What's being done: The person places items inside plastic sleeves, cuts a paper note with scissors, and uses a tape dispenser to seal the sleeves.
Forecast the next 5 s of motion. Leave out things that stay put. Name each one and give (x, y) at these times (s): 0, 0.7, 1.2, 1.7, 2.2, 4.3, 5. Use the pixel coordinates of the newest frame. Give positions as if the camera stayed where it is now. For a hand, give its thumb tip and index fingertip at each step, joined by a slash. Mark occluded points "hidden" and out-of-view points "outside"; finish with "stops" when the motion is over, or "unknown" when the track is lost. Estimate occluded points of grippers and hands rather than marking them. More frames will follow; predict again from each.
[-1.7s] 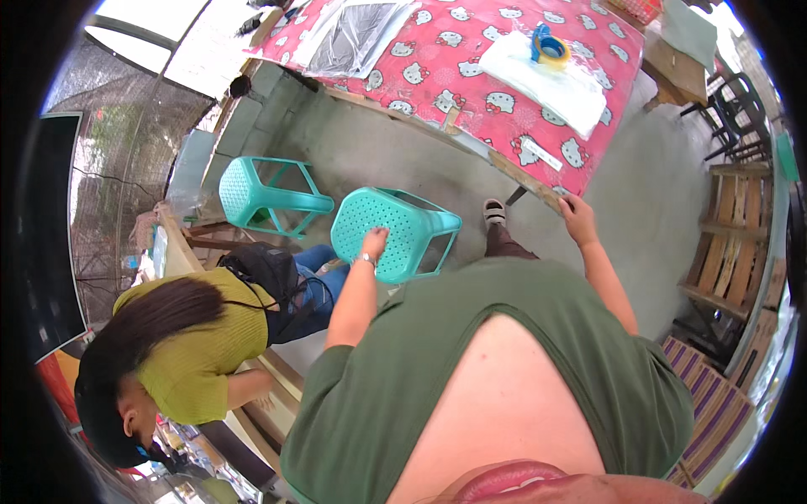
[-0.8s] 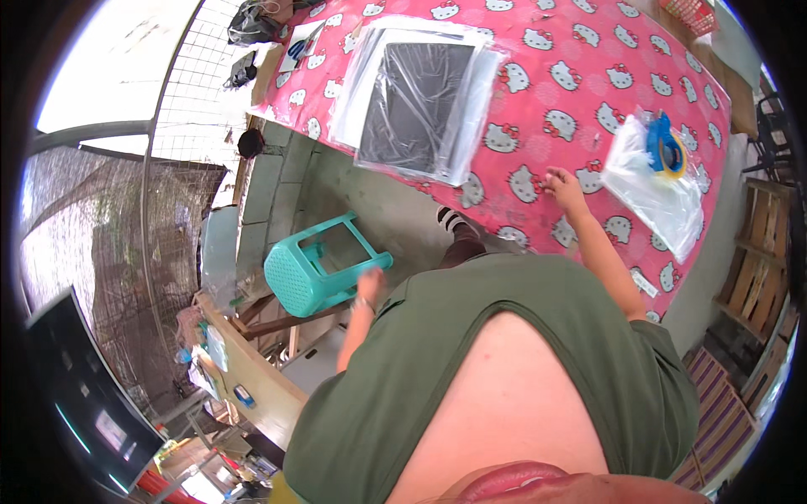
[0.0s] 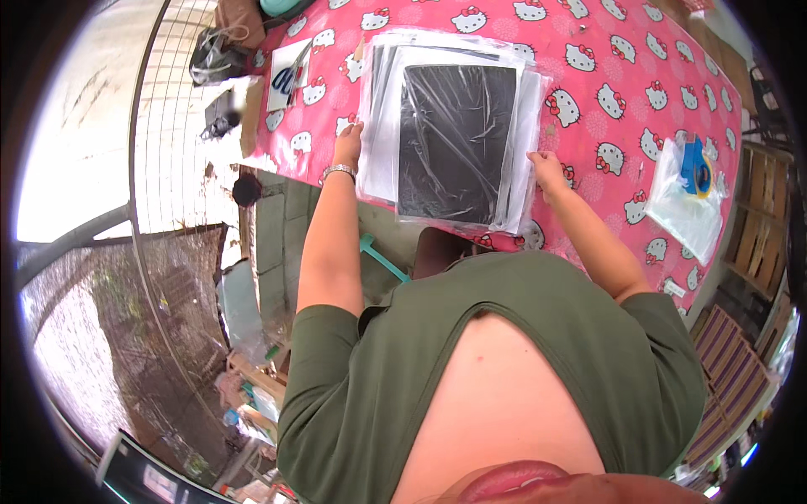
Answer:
stack of clear plastic sleeves with black and white sheets: (451, 136) (453, 119) (423, 137) (438, 182) (467, 210) (446, 113) (400, 124)
left hand: (361, 122)/(359, 126) (388, 121)/(391, 123) (330, 107)/(343, 54) (370, 158)/(391, 102) (376, 159)/(396, 131) (395, 75)/(372, 65) (323, 104)/(324, 86)
right hand: (529, 150)/(533, 155) (474, 144)/(491, 142) (474, 164)/(485, 145) (471, 220)/(475, 205) (555, 305)/(568, 284) (510, 105)/(527, 115) (486, 160)/(506, 139)

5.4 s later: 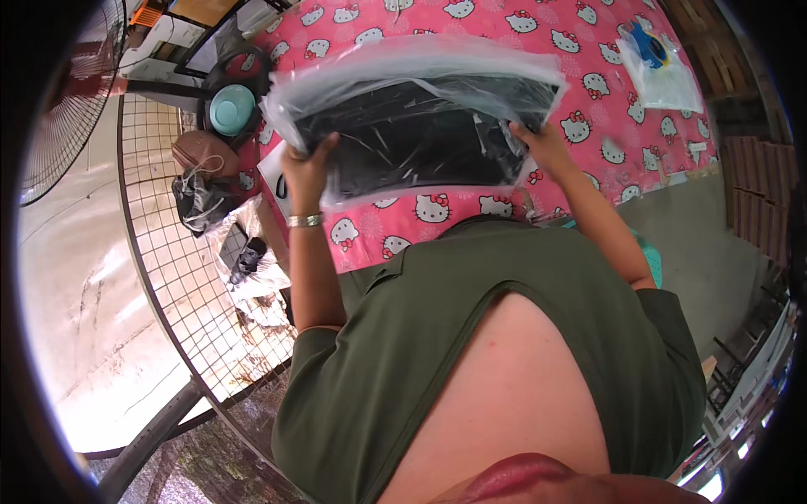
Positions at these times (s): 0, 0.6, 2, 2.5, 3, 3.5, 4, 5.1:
stack of clear plastic sleeves with black and white sheets: (416, 126) (438, 175) (452, 198) (471, 189) (471, 164) (462, 165) (453, 170) (452, 161)
left hand: (337, 138)/(326, 133) (450, 181)/(453, 154) (410, 236)/(431, 156) (442, 204)/(457, 154) (426, 111)/(439, 98) (448, 154)/(426, 136) (429, 124)/(403, 109) (412, 122)/(425, 109)
right hand: (512, 130)/(512, 120) (506, 162)/(490, 146) (546, 193)/(513, 172) (541, 130)/(539, 124) (574, 208)/(561, 194) (529, 101)/(526, 91) (513, 111)/(518, 84) (566, 186)/(553, 165)

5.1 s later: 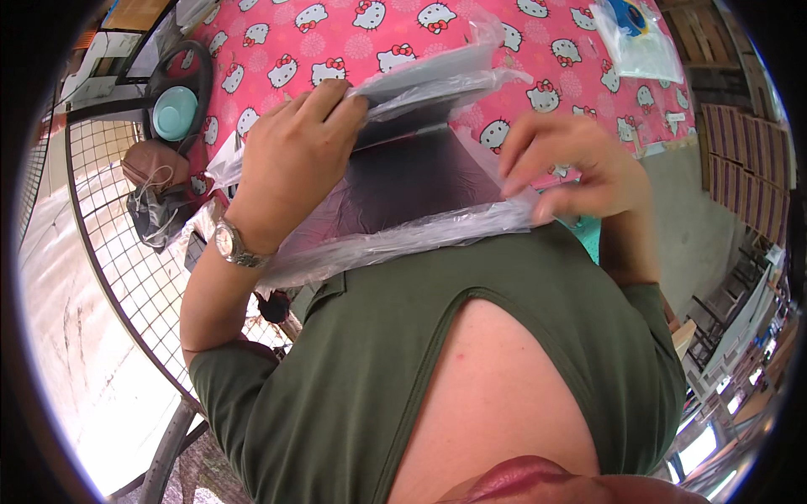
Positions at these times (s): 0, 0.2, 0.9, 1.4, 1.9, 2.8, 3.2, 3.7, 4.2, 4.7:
stack of clear plastic sleeves with black and white sheets: (391, 170) (399, 173) (407, 178) (399, 173) (403, 181) (408, 174) (409, 174) (406, 170) (408, 173) (420, 169)
left hand: (345, 123)/(358, 106) (350, 122)/(407, 89) (385, 192)/(377, 155) (374, 159)/(350, 130) (394, 174)/(383, 142) (367, 133)/(338, 128) (382, 144)/(325, 142) (388, 163)/(337, 133) (387, 182)/(354, 131) (370, 170)/(363, 145)
right hand: (531, 192)/(515, 169) (526, 221)/(509, 202) (490, 117)/(488, 102) (481, 131)/(485, 116) (498, 144)/(505, 132) (522, 200)/(518, 191) (486, 100)/(486, 97) (501, 120)/(499, 86) (501, 148)/(512, 138) (504, 153)/(506, 150)

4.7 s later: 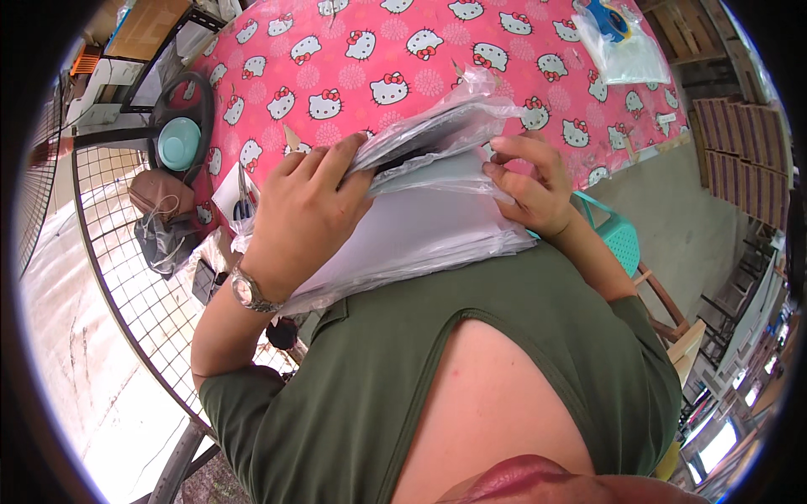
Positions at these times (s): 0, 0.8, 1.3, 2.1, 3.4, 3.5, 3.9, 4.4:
stack of clear plastic sleeves with black and white sheets: (410, 195) (395, 192) (393, 196) (400, 194) (397, 199) (398, 197) (398, 208) (402, 198)
left hand: (364, 198)/(355, 176) (358, 160)/(369, 118) (337, 170)/(371, 158) (372, 187)/(363, 172) (359, 187)/(355, 163) (358, 183)/(359, 157) (358, 177)/(410, 159) (370, 208)/(377, 173)
right hand: (490, 173)/(489, 171) (503, 191)/(499, 169) (524, 225)/(505, 209) (482, 113)/(494, 99) (504, 154)/(493, 130) (517, 207)/(502, 187) (499, 242)/(492, 236) (476, 155)/(473, 149)

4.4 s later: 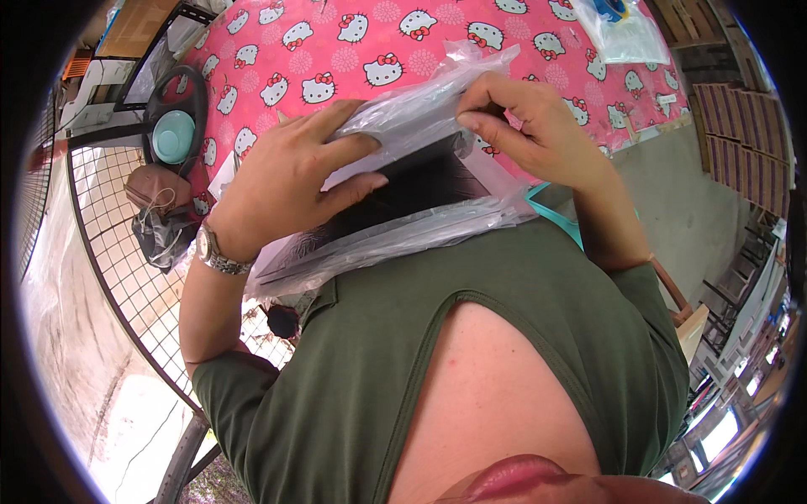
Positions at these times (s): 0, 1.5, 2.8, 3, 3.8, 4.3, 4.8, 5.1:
left hand: (364, 182)/(371, 146) (344, 145)/(326, 143) (339, 126)/(392, 82) (342, 137)/(395, 85) (339, 150)/(356, 139) (377, 193)/(362, 147) (379, 192)/(360, 147) (367, 188)/(355, 156)
right hand: (473, 123)/(469, 117) (457, 86)/(453, 73) (542, 200)/(507, 191) (516, 205)/(487, 196) (511, 210)/(491, 207) (514, 202)/(498, 196) (480, 166)/(476, 159) (468, 119)/(466, 117)

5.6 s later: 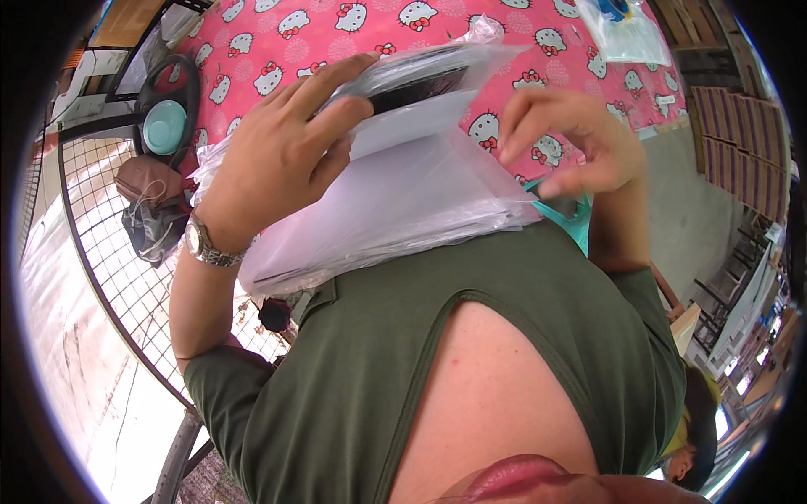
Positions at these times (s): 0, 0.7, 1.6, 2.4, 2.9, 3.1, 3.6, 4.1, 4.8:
left hand: (335, 135)/(361, 114) (341, 141)/(361, 130) (350, 141)/(327, 130) (331, 143)/(373, 128) (340, 150)/(357, 135) (363, 176)/(359, 141) (352, 147)/(398, 112) (329, 145)/(369, 135) (383, 218)/(363, 139)
right hand: (535, 179)/(514, 152) (521, 192)/(513, 185) (518, 117)/(507, 96) (509, 190)/(507, 183) (514, 192)/(511, 182) (486, 132)/(489, 123) (506, 216)/(500, 201) (504, 211)/(501, 200) (496, 206)/(495, 194)

